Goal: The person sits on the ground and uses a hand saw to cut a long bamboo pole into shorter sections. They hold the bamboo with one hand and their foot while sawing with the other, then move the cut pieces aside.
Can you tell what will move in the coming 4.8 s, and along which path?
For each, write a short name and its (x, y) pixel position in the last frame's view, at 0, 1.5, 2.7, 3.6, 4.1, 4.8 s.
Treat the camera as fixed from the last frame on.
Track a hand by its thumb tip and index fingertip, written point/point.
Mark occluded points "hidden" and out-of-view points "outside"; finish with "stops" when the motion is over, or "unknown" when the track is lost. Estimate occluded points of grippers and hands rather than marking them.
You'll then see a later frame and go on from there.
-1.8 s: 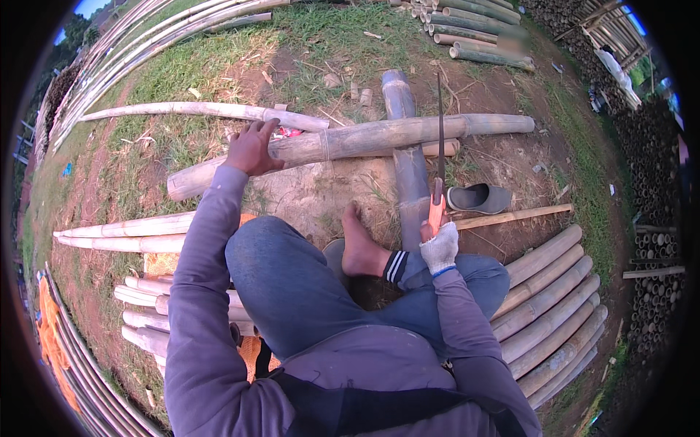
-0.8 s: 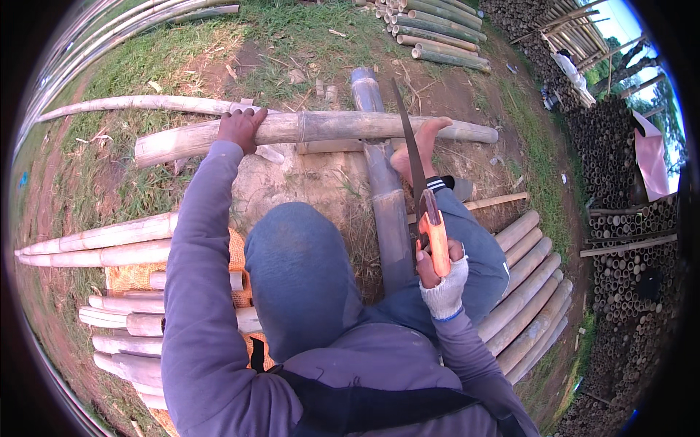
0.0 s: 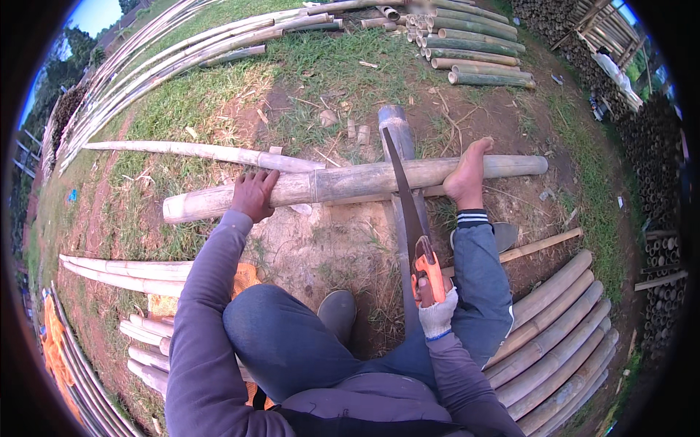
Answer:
right hand: (423, 279)/(427, 280) (419, 273)/(422, 260) (417, 275)/(423, 259) (413, 276)/(423, 254) (414, 273)/(418, 264) (426, 277)/(442, 259)

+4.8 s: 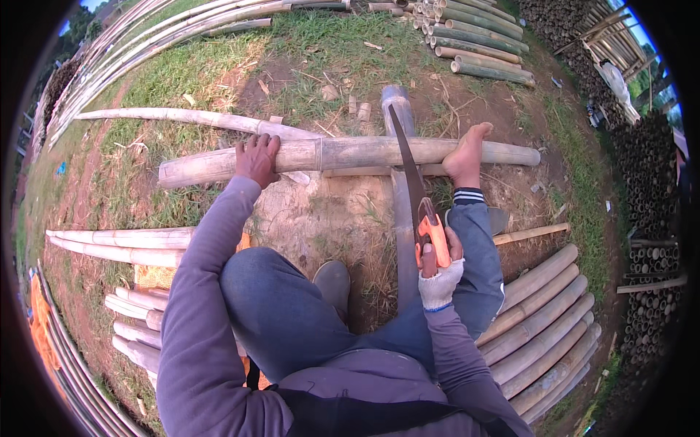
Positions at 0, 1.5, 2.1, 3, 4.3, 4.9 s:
hand saw with orange handle: (417, 188) (411, 183) (405, 169) (407, 152) (423, 215) (417, 216)
left hand: (277, 177)/(275, 139) (275, 168)/(277, 138) (278, 172)/(277, 134) (285, 163)/(295, 132) (287, 167)/(294, 138) (281, 166)/(288, 139)
right hand: (428, 245)/(443, 229) (434, 223)/(438, 211) (422, 210)/(426, 206) (422, 191)/(427, 194) (433, 266)/(436, 267) (431, 265)/(430, 269)

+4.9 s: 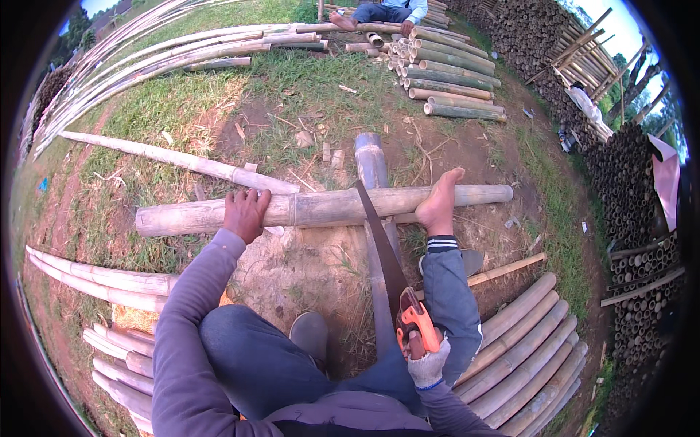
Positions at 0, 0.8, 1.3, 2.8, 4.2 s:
hand saw with orange handle: (394, 273) (378, 213) stops
right hand: (408, 320)/(408, 323) (400, 239)/(399, 232) (401, 241)/(397, 230) (400, 240)/(395, 232) (399, 242)/(398, 236)

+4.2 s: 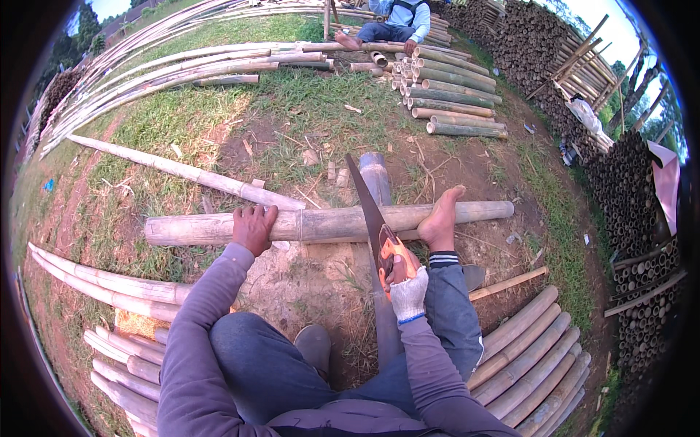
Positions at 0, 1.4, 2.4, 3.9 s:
hand saw with orange handle: (376, 227) (379, 242) (380, 241) (383, 265)
right hand: (397, 257)/(396, 252) (402, 278)/(397, 276) (403, 280)/(399, 275) (410, 301)/(406, 290)

